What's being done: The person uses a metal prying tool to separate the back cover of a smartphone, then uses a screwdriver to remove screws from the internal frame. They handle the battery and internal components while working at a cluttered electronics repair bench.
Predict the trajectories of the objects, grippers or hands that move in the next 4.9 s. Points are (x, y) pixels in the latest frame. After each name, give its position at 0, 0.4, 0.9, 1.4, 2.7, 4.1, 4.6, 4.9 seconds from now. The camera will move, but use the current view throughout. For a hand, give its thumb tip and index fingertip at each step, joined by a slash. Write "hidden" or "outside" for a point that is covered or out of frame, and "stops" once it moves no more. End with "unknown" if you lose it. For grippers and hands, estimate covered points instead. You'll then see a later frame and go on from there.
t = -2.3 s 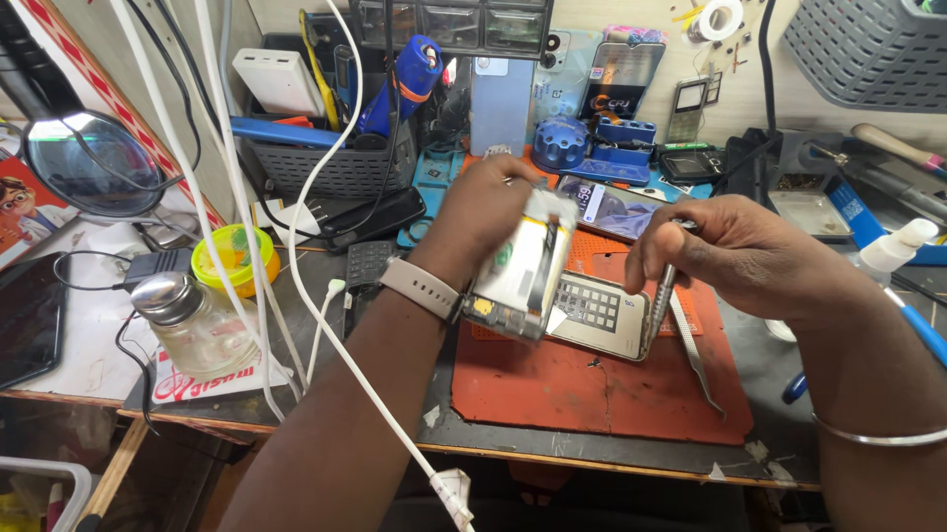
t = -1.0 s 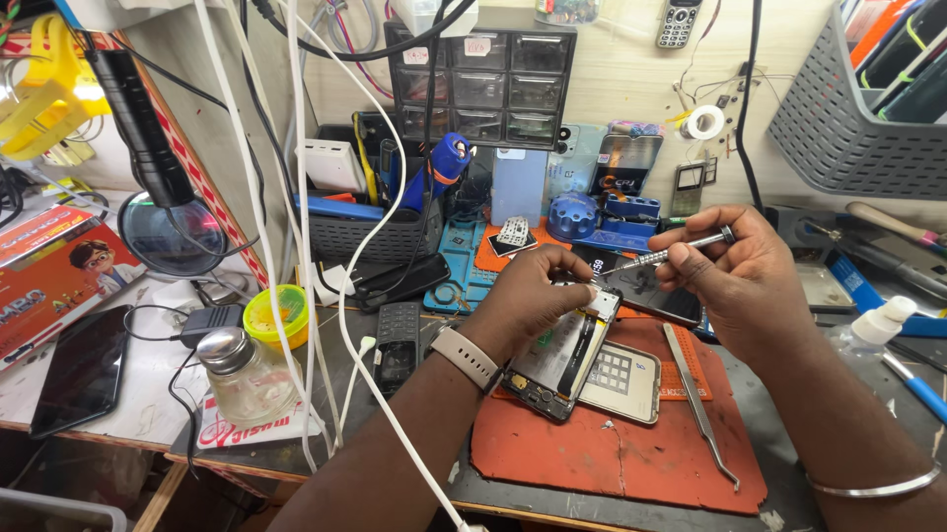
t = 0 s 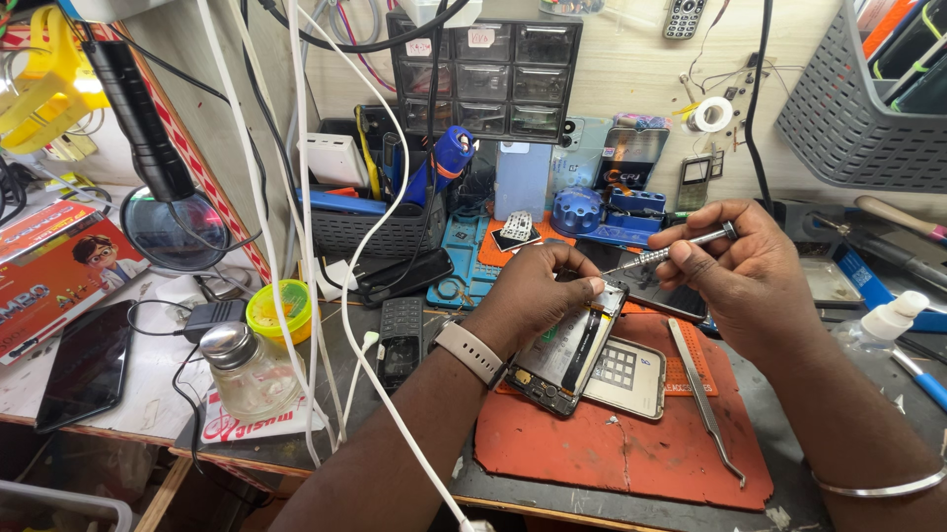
opened smartphone body: (568, 347) (566, 347) (567, 346) (563, 350) (560, 351) (560, 352) (560, 354) (546, 309)
silver precision screwdriver: (663, 253) (661, 256) (672, 253) (656, 267) (655, 262) (648, 273) (650, 270) (706, 272)
black flex ribbon cable: (583, 350) (583, 348) (583, 349) (580, 353) (580, 352) (582, 354) (579, 357) (564, 316)
left hand: (604, 288)/(598, 284) (603, 288)/(596, 284) (589, 290)/(591, 266) (581, 292)/(586, 273) (583, 288)/(588, 269) (582, 289)/(588, 269) (582, 289)/(588, 268) (548, 254)/(557, 229)
right hand: (683, 245)/(690, 224) (678, 248)/(687, 227) (680, 251)/(697, 223) (654, 273)/(669, 243) (629, 290)/(651, 236) (632, 290)/(642, 243) (635, 295)/(652, 241) (686, 255)/(700, 199)

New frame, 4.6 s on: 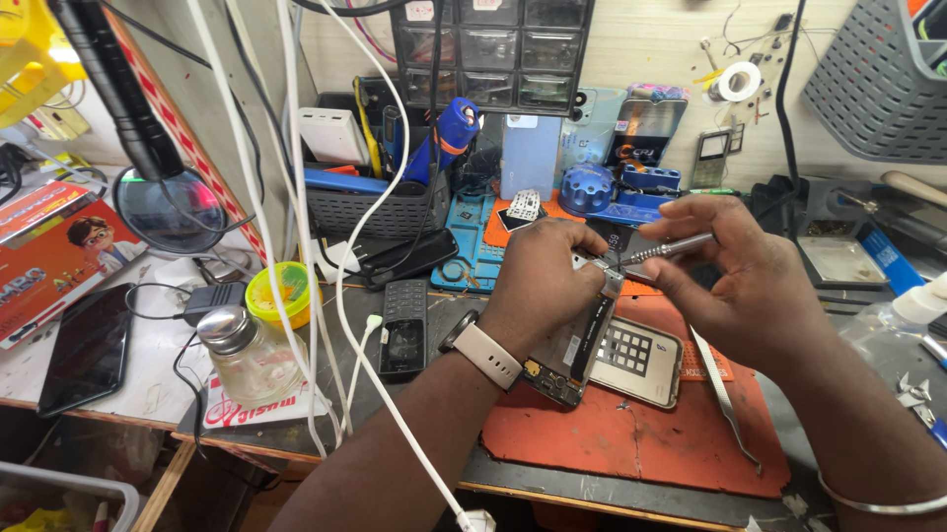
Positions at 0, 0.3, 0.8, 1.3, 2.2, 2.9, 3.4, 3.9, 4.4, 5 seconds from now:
opened smartphone body: (570, 335) (558, 289) (545, 276) (559, 286) (581, 297) (569, 269) (566, 267) (559, 263) (557, 272) (591, 299)
silver precision screwdriver: (669, 248) (728, 250) (668, 269) (675, 233) (691, 261) (667, 283) (681, 284) (684, 283) (686, 282) (661, 289)
phone back housing with grid: (633, 359) (633, 359) (624, 338) (691, 322) (691, 322) (654, 336) (648, 337) (643, 340) (648, 336) (659, 363)
black flex ribbon cable: (590, 338) (575, 296) (559, 278) (558, 296) (588, 306) (583, 269) (579, 270) (573, 264) (575, 271) (612, 316)
left hand: (595, 268)/(601, 246) (559, 230)/(569, 204) (531, 221)/(529, 191) (557, 227)/(546, 192) (574, 252)/(575, 202) (547, 223)/(542, 188) (539, 210)/(553, 184) (533, 204)/(540, 178) (536, 194)/(548, 185) (578, 249)/(592, 216)
right hand: (652, 275)/(673, 217) (708, 232)/(724, 172) (655, 254)/(655, 251) (673, 199)/(674, 207) (675, 259)/(688, 201) (645, 296)/(642, 266) (636, 314)/(649, 270) (629, 362)/(629, 272) (638, 330)/(654, 278) (625, 309)/(624, 298)

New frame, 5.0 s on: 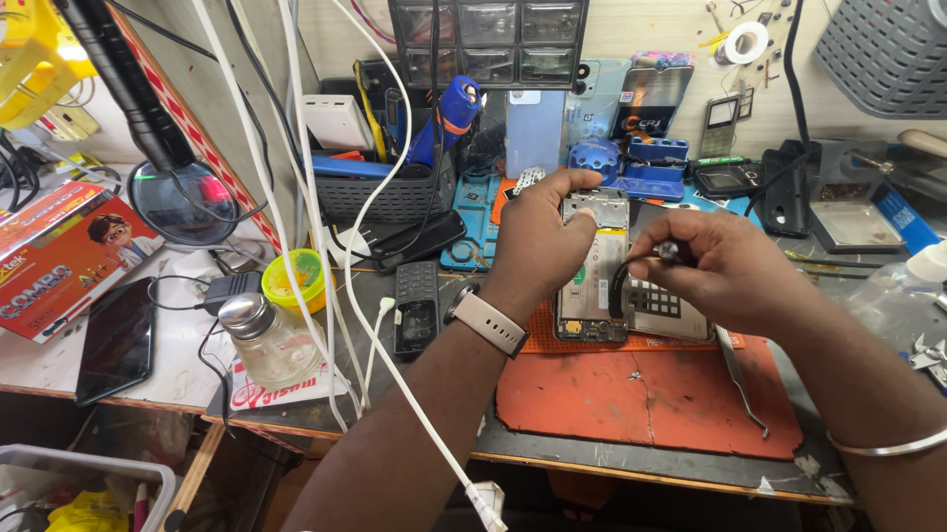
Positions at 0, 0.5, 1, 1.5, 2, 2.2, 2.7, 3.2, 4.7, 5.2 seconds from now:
opened smartphone body: (593, 266) (585, 255) (595, 272) (590, 293) stops
silver precision screwdriver: (667, 254) (644, 277) (672, 247) (649, 265) (661, 254) (659, 269) (652, 279) (645, 290) (659, 248) (661, 216)
black flex ribbon cable: (618, 284) (620, 263) (621, 241) (624, 282) (618, 243) (546, 368) (542, 333) (576, 277) hidden hidden
left hand: (581, 218)/(595, 184) (563, 206)/(567, 171) (576, 225)/(574, 199) (622, 226)/(624, 233) (597, 215)/(592, 217) (586, 215)/(574, 221) (585, 190)/(572, 219) (614, 245)/(627, 232) (584, 287)/(589, 277) (584, 287)/(592, 275)
right hand: (631, 276)/(631, 266) (613, 306)/(614, 285) (638, 268)/(635, 257) (636, 267)/(618, 243) (628, 261)/(632, 244) (612, 298)/(617, 267) (604, 320)/(577, 312) (607, 286)/(610, 257) (633, 266)/(628, 260) (654, 249)/(692, 271)

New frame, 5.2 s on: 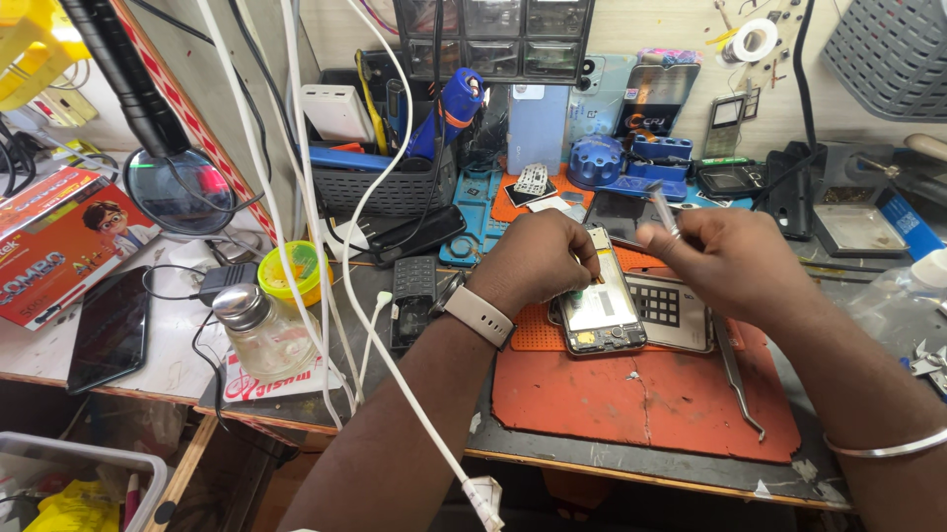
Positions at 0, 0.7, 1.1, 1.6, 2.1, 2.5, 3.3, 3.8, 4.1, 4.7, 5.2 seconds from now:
silver precision screwdriver: (666, 216) (641, 290) stops
black flex ribbon cable: hidden (620, 263) (637, 191) (598, 208) (587, 205) (593, 204) (613, 218) (629, 253) (613, 268) (615, 248) (631, 250)
left hand: (586, 286)/(593, 275) (615, 260)/(624, 241) (623, 215)/(613, 205) (627, 226)/(627, 234) (621, 224)/(615, 237) (627, 220)/(627, 236) (610, 194)/(596, 191) (631, 257)/(630, 248) (632, 247)/(617, 221) (616, 254)/(620, 235) (616, 255)/(622, 247)
right hand: (657, 249)/(694, 273) (627, 273)/(609, 260) (663, 225)/(655, 227) (642, 243)/(637, 249) (640, 250)/(631, 248) (640, 248)/(635, 254) (654, 247)/(649, 253) (671, 215)/(665, 222) (658, 225)/(651, 229) (648, 243)/(643, 227) (650, 242)/(638, 229)

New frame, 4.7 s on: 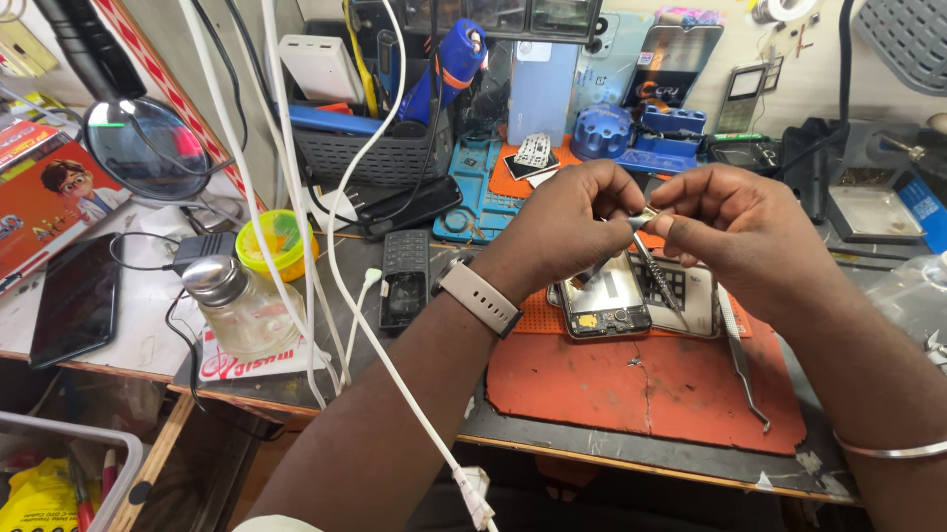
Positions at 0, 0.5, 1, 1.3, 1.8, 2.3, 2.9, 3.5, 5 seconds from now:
opened smartphone body: (601, 284) (601, 284) (601, 284) (601, 284) (601, 284) (601, 284) (601, 284) (615, 269) (604, 200)
black flex ribbon cable: (627, 229) (644, 231) (652, 232) (645, 215) (644, 200) (645, 202) (655, 199) (674, 209) (629, 188)
left hand: (628, 235)/(632, 215) (627, 236)/(634, 228) (637, 236)/(633, 238) (642, 228)/(639, 217) (636, 233)/(659, 210) (639, 229)/(660, 211) (615, 203)/(530, 155) (615, 236)/(589, 233) (636, 207)/(569, 155)
right hand: (663, 224)/(657, 207) (665, 223)/(652, 209) (664, 229)/(654, 209) (688, 188)/(669, 189) (668, 237)/(651, 203) (658, 240)/(644, 199) (658, 244)/(653, 232) (654, 245)/(642, 244) (647, 239)/(647, 217)

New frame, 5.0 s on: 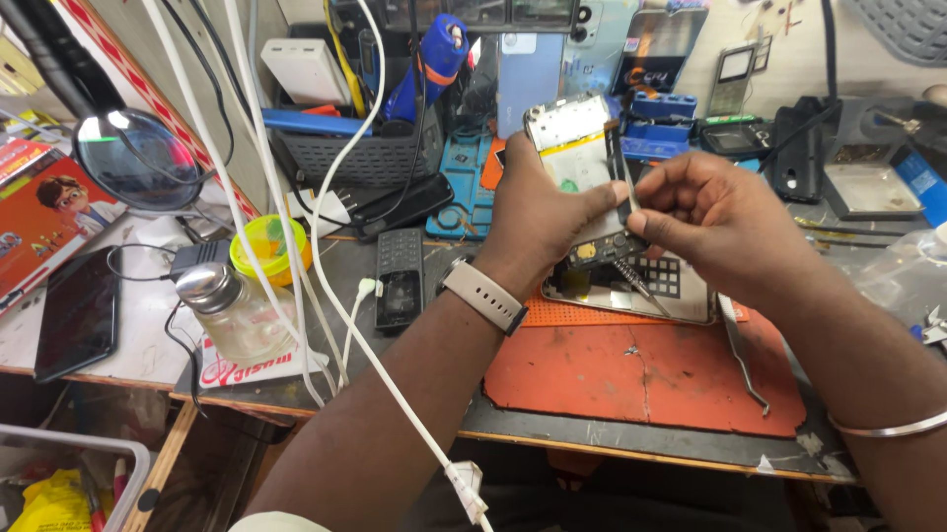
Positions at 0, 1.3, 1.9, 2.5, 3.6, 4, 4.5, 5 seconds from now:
opened smartphone body: (586, 182) (591, 163) (605, 152) (604, 155) (544, 146) stops
phone back housing with grid: (636, 282) (636, 282) (636, 282) (636, 282) (622, 278) (625, 283) (644, 280) (649, 232)
black flex ribbon cable: (617, 170) (628, 167) (641, 162) (632, 162) (573, 135) (573, 133) (567, 144) (572, 138)
left hand: (624, 189)/(556, 139) (631, 187)/(547, 98) (642, 188)/(559, 84) (635, 186)/(553, 92) (572, 141)/(511, 109) (571, 147)/(509, 110) stops
right hand: (637, 221)/(637, 198) (644, 227)/(630, 202) (651, 223)/(639, 198) (654, 228)/(637, 202) (619, 265)/(624, 224) (613, 320)/(621, 210) (606, 280)/(641, 200) (679, 189)/(677, 163)

